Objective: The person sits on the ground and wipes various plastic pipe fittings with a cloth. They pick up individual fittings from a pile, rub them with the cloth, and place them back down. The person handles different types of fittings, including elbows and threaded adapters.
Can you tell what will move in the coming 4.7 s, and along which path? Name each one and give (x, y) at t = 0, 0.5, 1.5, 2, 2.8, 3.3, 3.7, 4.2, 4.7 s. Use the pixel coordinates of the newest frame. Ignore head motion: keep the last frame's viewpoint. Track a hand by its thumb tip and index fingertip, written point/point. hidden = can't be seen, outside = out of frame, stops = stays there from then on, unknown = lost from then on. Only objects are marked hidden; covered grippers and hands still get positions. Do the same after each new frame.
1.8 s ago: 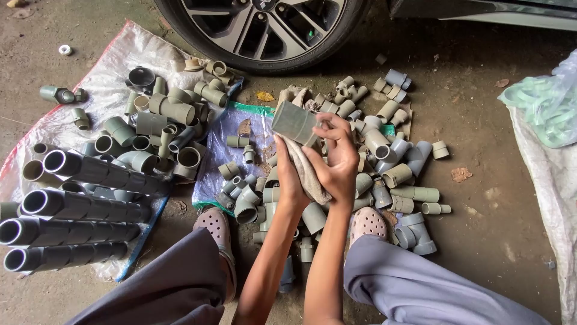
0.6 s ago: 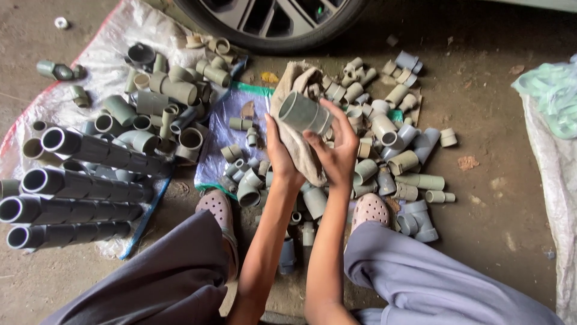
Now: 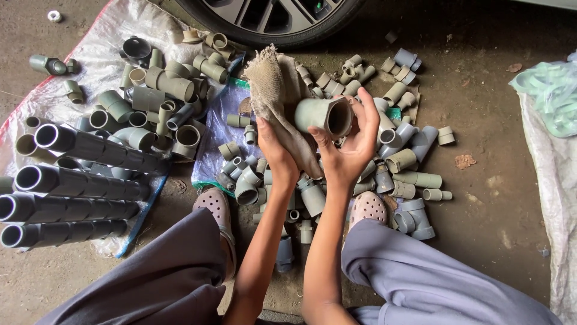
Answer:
large grey-green threaded pipe adapter: (323, 117) (298, 126) (336, 122) (342, 121) (315, 130) (399, 2) (302, 54) (265, 75) (308, 51)
beige wiping cloth: (278, 104) (285, 88) (334, 83) (325, 105) (302, 89) (315, 218) (347, 207) (390, 83) (373, 54)
left hand: (262, 121)/(273, 99) (273, 122)/(284, 109) (309, 114)/(326, 96) (324, 120)/(327, 127) (268, 108)/(296, 114) outside unknown
right hand: (308, 124)/(367, 89) (276, 148)/(312, 88) (319, 128)/(343, 98) (331, 128)/(345, 94) (292, 176)/(340, 86) unknown

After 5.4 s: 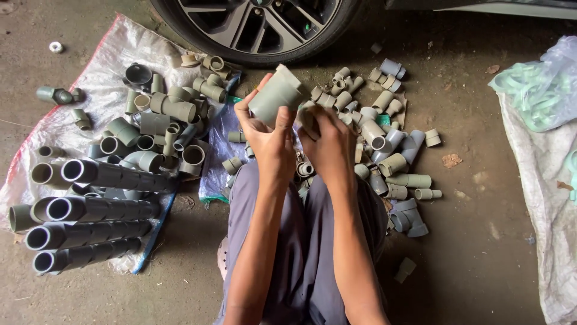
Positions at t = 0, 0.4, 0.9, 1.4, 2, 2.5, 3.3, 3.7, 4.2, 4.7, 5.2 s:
large grey-green threaded pipe adapter: (276, 97) (277, 106) (276, 143) (279, 143) (290, 142) (291, 134) (272, 129) (279, 111) (299, 101) (282, 101) (292, 101)
beige wiping cloth: (309, 119) (315, 132) (317, 134) (321, 142) (318, 131) (333, 133) (303, 146) (320, 146) (348, 133) (354, 120) (354, 130)
left hand: (295, 109)/(262, 95) (308, 116)/(262, 102) (280, 143)/(290, 149) (293, 153)/(275, 150) (302, 149)/(283, 151) (303, 143)/(283, 141) (289, 147)/(247, 124) (279, 125)/(257, 104) (288, 114)/(271, 101) (270, 110)/(270, 102) (280, 111)/(274, 92)
right hand: (306, 126)/(312, 115) (326, 121)/(331, 111) (312, 149)/(313, 134) (324, 158)/(323, 141) (316, 141)/(322, 129) (316, 141)/(328, 125) (307, 151)/(305, 139) (323, 134)/(329, 125) (357, 127)/(365, 111) (376, 124)/(372, 112) (378, 129)/(386, 117)

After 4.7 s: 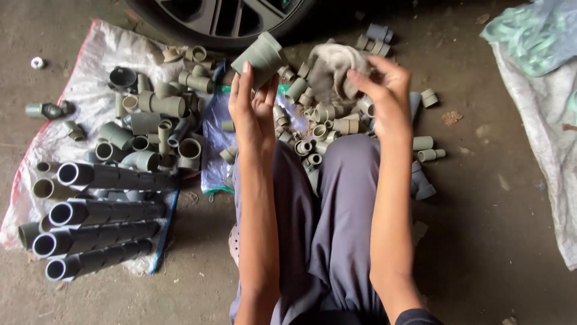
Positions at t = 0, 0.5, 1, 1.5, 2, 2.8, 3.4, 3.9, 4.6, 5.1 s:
large grey-green threaded pipe adapter: (259, 60) (269, 58) (295, 58) (303, 61) (300, 69) (312, 80) (316, 73) (307, 71) (292, 66) (297, 69)
beige wiping cloth: (337, 72) (336, 78) (353, 76) (344, 77) (322, 49) (330, 62) (375, 76) (340, 93) (340, 70) (336, 84)
left hand: (247, 69)/(248, 65) (256, 68)/(250, 53) (291, 71)/(271, 58) (313, 79)/(284, 49) (311, 85)/(291, 56) (322, 87)/(302, 55) (323, 91)/(289, 52) (322, 87)/(290, 56) (302, 83)/(279, 59) (309, 87)/(284, 61)
right hand: (359, 72)/(355, 61) (360, 72)/(368, 58) (345, 71)/(360, 62) (345, 73)/(357, 57) (336, 97)/(331, 76) (345, 98)/(352, 75) (378, 77)/(390, 54) (355, 75)/(361, 61) (357, 77)/(389, 48) (339, 84)/(345, 71)

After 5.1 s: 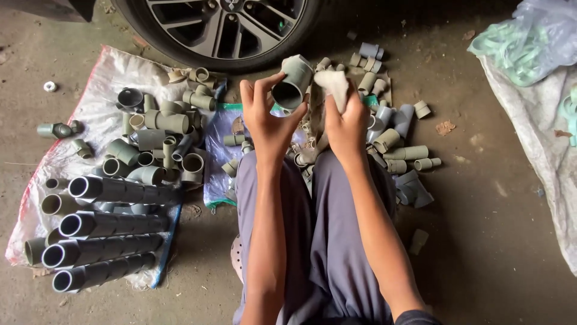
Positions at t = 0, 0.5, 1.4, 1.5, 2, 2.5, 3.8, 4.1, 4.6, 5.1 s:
large grey-green threaded pipe adapter: (292, 82) (296, 81) (309, 70) (311, 69) (309, 99) (300, 111) (254, 102) (260, 95) (276, 82) (279, 99)
beige wiping cloth: (329, 95) (337, 94) (373, 75) (343, 78) (365, 83) (353, 98) (312, 102) (298, 96) (321, 85) (324, 117)
left hand: (304, 98)/(280, 75) (306, 96)/(277, 70) (301, 93)/(318, 81) (300, 93)/(318, 82) (302, 118)/(304, 93) (289, 133)/(283, 107) (275, 112)/(234, 73) (286, 110)/(270, 96) (280, 104)/(298, 103) (282, 118)/(300, 121)
right hand: (332, 94)/(337, 83) (335, 94)/(339, 88) (364, 83)/(378, 67) (355, 92)/(354, 75) (376, 89)/(364, 75) (368, 84)/(347, 78) (317, 85)/(327, 77) (309, 104)/(303, 87) (337, 82)/(327, 67) (351, 103)/(335, 85)

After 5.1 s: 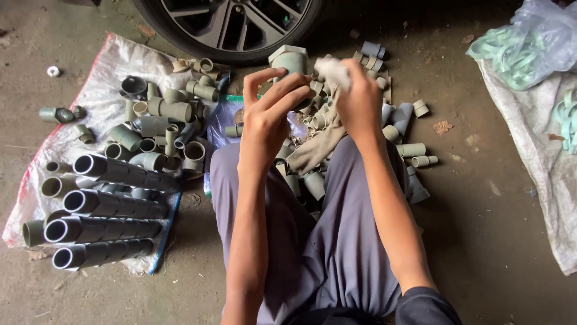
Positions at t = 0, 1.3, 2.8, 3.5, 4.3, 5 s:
large grey-green threaded pipe adapter: (289, 70) (336, 120) (262, 82) (149, 132) (111, 123) (111, 123)
beige wiping cloth: (328, 99) (392, 101) (322, 95) (305, 116) (321, 115) (317, 100)
left hand: (291, 90)/(308, 93) (347, 146)/(389, 143) (225, 107)/(209, 66) (132, 142)/(138, 138) (237, 174)/(236, 161) (217, 135)/(224, 124)
right hand: (354, 86)/(340, 68) (371, 96)/(390, 80) (325, 86)/(317, 71) (311, 105)/(299, 93) (325, 108)/(313, 95) (324, 97)/(314, 84)

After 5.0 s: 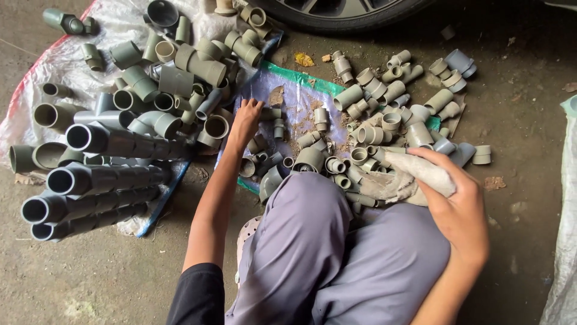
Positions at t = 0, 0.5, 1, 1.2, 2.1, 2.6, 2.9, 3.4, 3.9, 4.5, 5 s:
beige wiping cloth: (408, 178) (424, 203) (574, 280) (499, 232) (425, 176) (469, 135) (435, 173) (448, 190) (488, 254) (483, 259) (434, 236)
small olive-grey pipe adapter: (270, 114) (281, 112) (370, 108) (377, 132) (380, 106) (376, 116) (389, 122) (427, 143) (460, 153) (436, 136) (477, 198)
left hand: (248, 118)/(261, 106) (266, 119)/(273, 105) (378, 147)/(399, 123) (391, 173)/(417, 140) (378, 131)/(395, 101) (371, 142)/(390, 116) (393, 148)/(408, 123) (430, 170)/(454, 151) (469, 206)/(467, 140) (449, 183)/(457, 128) (495, 259)/(505, 194)
right hand: (419, 179)/(412, 154) (429, 194)/(429, 173) unknown

